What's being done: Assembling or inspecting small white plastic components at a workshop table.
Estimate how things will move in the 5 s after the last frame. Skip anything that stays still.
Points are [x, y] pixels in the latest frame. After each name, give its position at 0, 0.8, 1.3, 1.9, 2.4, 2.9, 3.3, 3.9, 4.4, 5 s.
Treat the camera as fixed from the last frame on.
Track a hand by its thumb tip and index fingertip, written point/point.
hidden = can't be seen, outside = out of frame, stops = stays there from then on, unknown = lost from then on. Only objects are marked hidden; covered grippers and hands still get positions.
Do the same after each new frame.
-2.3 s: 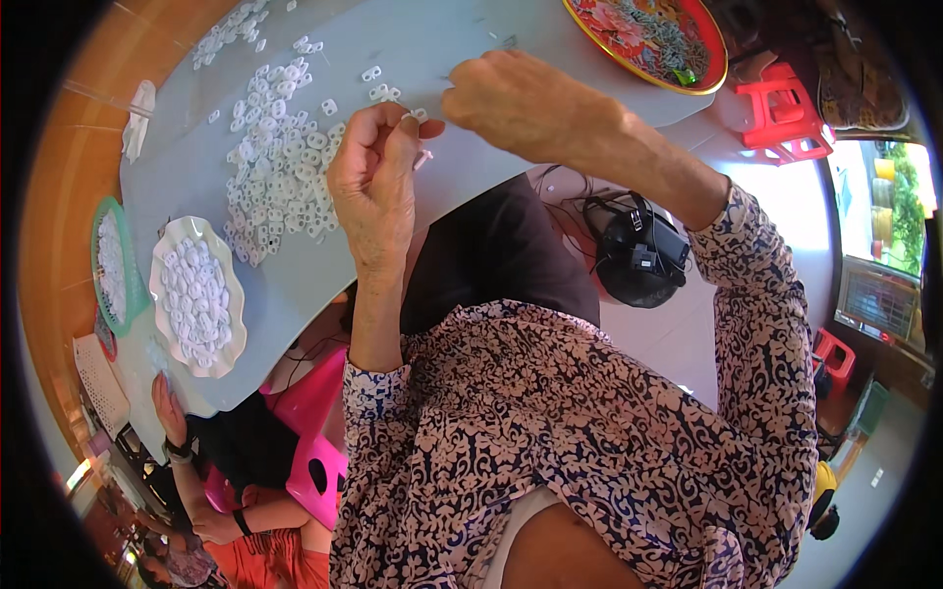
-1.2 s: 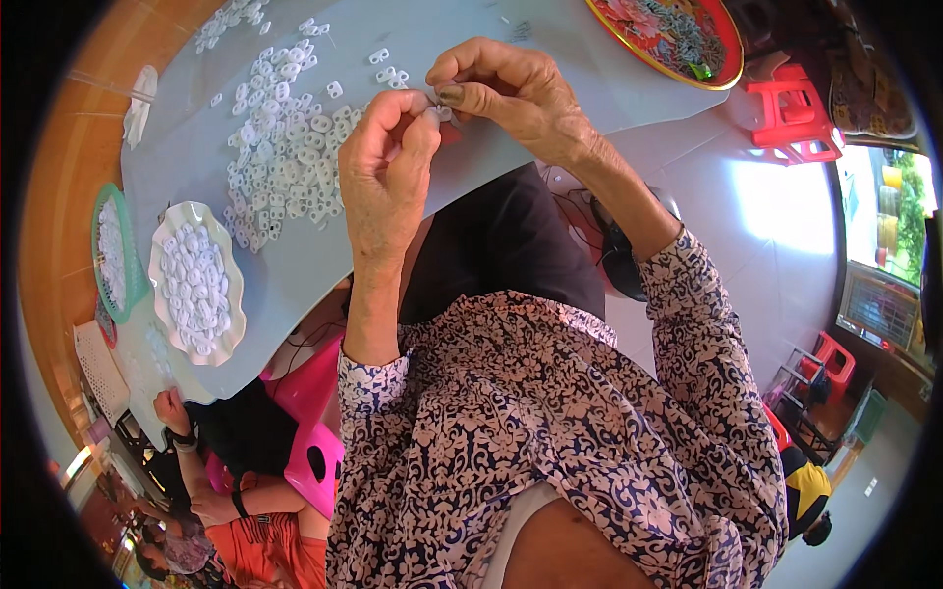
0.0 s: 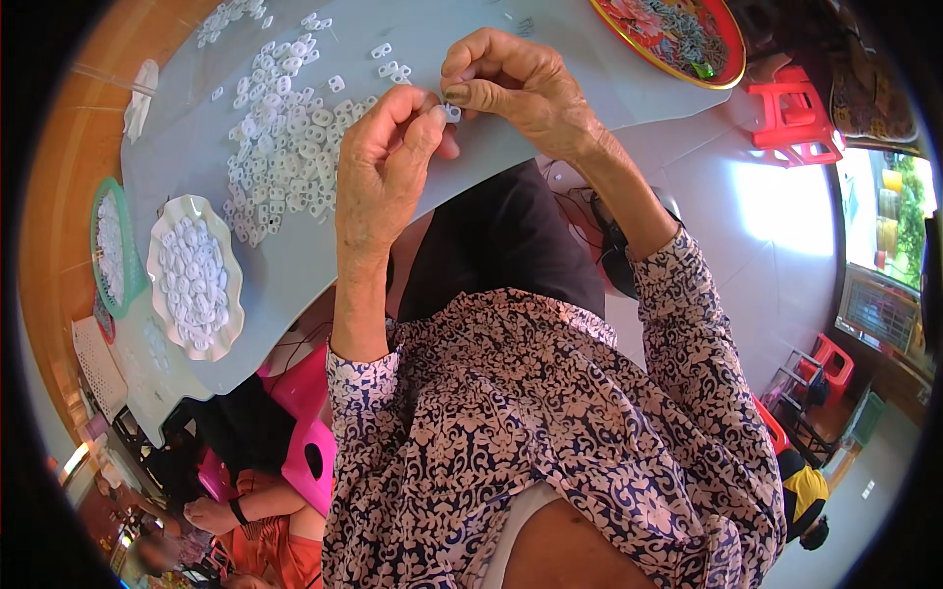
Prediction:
white plastic cord-lock insert: [451, 112] [439, 116] [440, 115] [440, 114] [439, 107] [450, 86] [458, 80] [458, 89] stops
white oval plastic cord-lock shell: hidden hidden hidden hidden hidden hidden hidden hidden [327, 128] [422, 86]
left hand: [440, 108]/[443, 120] [439, 119]/[433, 120] [443, 120]/[432, 123] [441, 118]/[433, 120] [437, 115]/[435, 115] [319, 95]/[334, 87] [302, 117]/[303, 110] [330, 167]/[328, 147] [328, 132]/[323, 116] [395, 87]/[409, 78]
right hand: [455, 90]/[449, 80] [438, 97]/[448, 109] [439, 96]/[450, 108] [440, 95]/[442, 104] [437, 97]/[445, 100] [458, 78]/[450, 82] [457, 90]/[449, 81] [456, 99]/[450, 90] stops

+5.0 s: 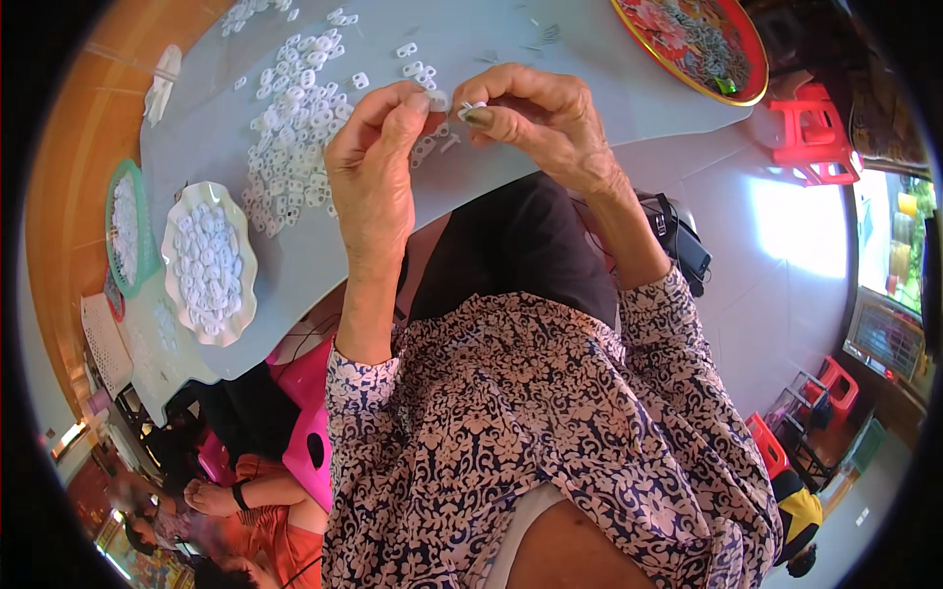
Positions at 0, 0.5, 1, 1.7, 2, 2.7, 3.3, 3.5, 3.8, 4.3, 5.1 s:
white oval plastic cord-lock shell: [435, 100] [444, 88] [451, 83] [455, 88] [458, 95] [461, 103] [451, 100] [459, 104] [457, 96] [442, 57] hidden
left hand: [409, 100]/[423, 91] [431, 89]/[449, 98] [439, 83]/[447, 98] [438, 85]/[446, 108] [439, 88]/[444, 115] [440, 100]/[431, 125] [432, 99]/[435, 125] [391, 85]/[423, 110] [295, 88]/[350, 98] [362, 149]/[388, 156] [418, 172]/[435, 179]
right hand: [472, 115]/[464, 105] [482, 97]/[471, 90] [482, 103]/[472, 76] [471, 115]/[460, 73] [458, 128]/[450, 80] [455, 125]/[458, 96] [462, 107]/[446, 88] [469, 105]/[453, 94] [468, 100]/[456, 88] [456, 60]/[446, 50] [323, 82]/[304, 85]

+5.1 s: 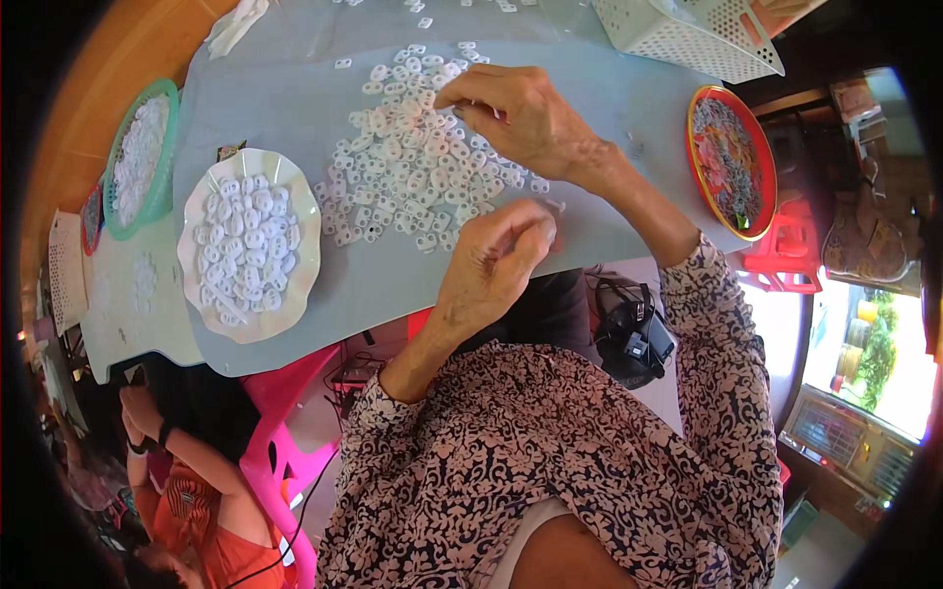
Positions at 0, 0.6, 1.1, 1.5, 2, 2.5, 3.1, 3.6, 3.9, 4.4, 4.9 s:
white oval plastic piece: hidden hidden hidden hidden hidden [423, 131] [473, 152] [499, 150] hidden hidden hidden
left hand: [546, 226]/[549, 235] [545, 239]/[545, 247] [550, 241]/[546, 245] [546, 236]/[549, 242] [553, 238]/[555, 244] [558, 233]/[562, 239] [482, 184]/[469, 156] [497, 157]/[494, 153] [488, 157]/[485, 148] [559, 150]/[552, 151] [563, 152]/[549, 158]
right hand: [469, 104]/[450, 98] [482, 122]/[476, 113] [463, 149]/[465, 141] [475, 132]/[480, 125] [440, 127]/[438, 120] [439, 132]/[427, 121] [487, 158]/[484, 147] [547, 154]/[540, 150] [561, 156]/[550, 154] [571, 154]/[558, 151] [567, 160]/[557, 158]

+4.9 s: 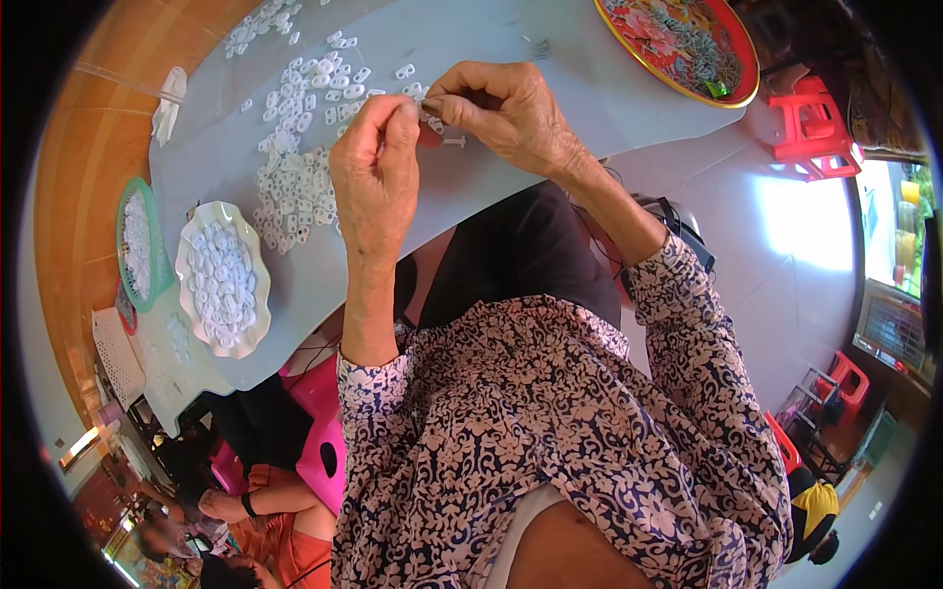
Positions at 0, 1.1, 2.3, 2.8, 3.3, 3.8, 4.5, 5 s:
white plastic cord-lock insert: [417, 106] [416, 113] [457, 154] [444, 142] [450, 140] stops
left hand: [411, 103]/[413, 113] [417, 119]/[423, 114] [449, 154]/[455, 158] [433, 138]/[441, 145] [442, 139]/[447, 143] [446, 142]/[453, 148] [445, 145]/[452, 148] [449, 151]/[452, 152]
right hand: [437, 104]/[434, 106] [437, 111]/[435, 112] [509, 17]/[516, 18] [465, 115]/[457, 117] [461, 120]/[450, 107] [462, 124]/[459, 127] [457, 127]/[461, 134] [452, 125]/[465, 132]

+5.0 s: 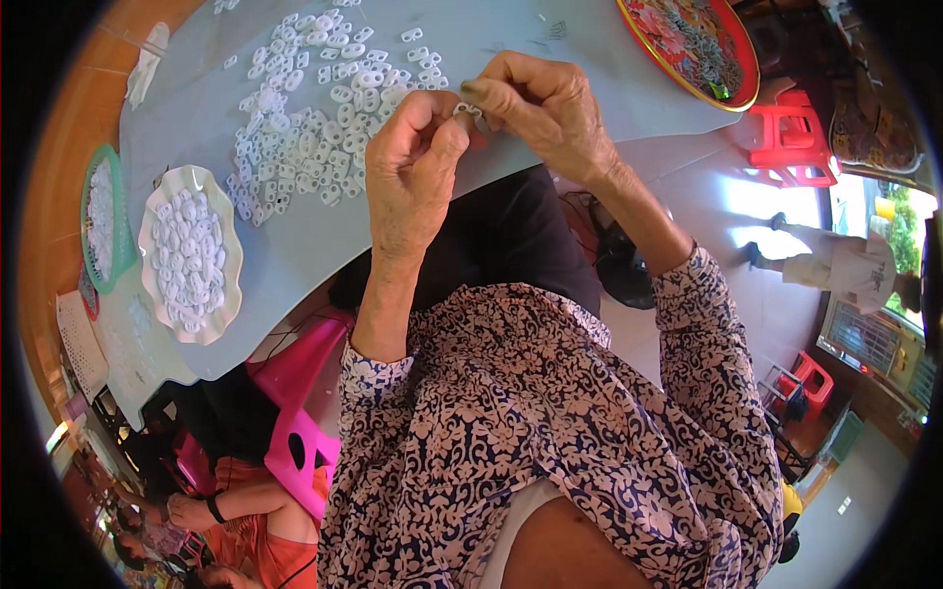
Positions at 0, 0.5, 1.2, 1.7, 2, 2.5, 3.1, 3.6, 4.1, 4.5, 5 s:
white plastic cord-lock insert: [467, 112] [470, 109] [467, 109] [472, 97] [480, 95] [481, 98] [482, 96] [494, 84] [485, 90] stops
white oval plastic cord-lock shell: hidden hidden hidden hidden hidden hidden [411, 67] [472, 83] [454, 78] [464, 72] [478, 76]
left hand: [463, 120]/[464, 121] [466, 118]/[470, 120] [383, 62]/[385, 50] [403, 59]/[409, 45] [378, 40]/[384, 35] [388, 103]/[392, 80] [397, 73]/[409, 61] [468, 80]/[464, 81] [452, 78]/[450, 62] [448, 67]/[453, 56] [463, 70]/[464, 61]
right hand: [470, 91]/[480, 101] [475, 102]/[478, 106] [476, 108]/[470, 101] [480, 102]/[476, 92] [489, 93]/[482, 89] [487, 100]/[481, 94] [487, 97]/[485, 93] [506, 78]/[491, 82] [500, 83]/[489, 76] [493, 93]/[489, 74] [493, 94]/[486, 60]

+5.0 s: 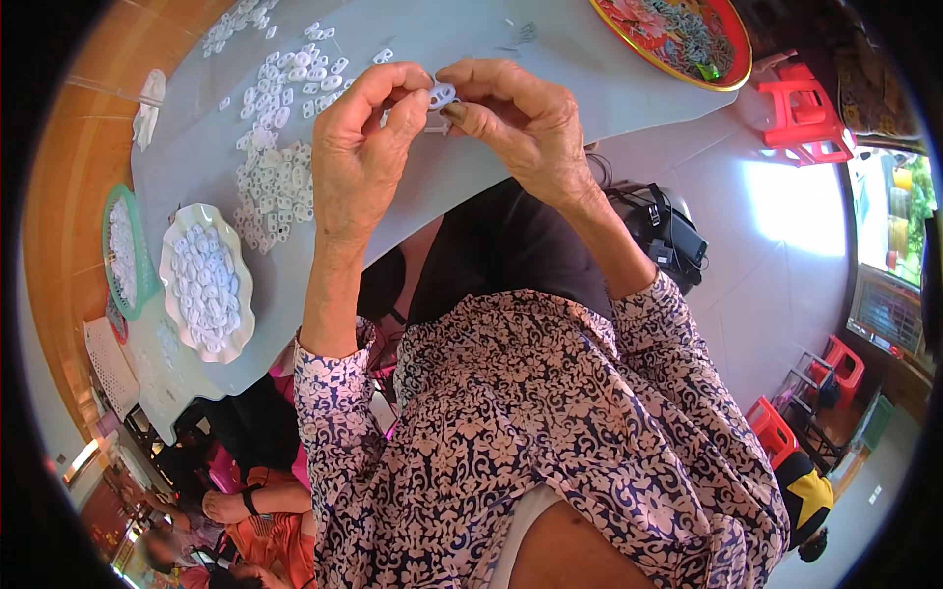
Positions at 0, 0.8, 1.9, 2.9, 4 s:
left hand: [423, 93]/[425, 84] [431, 101]/[422, 127] [431, 91]/[430, 120] stops

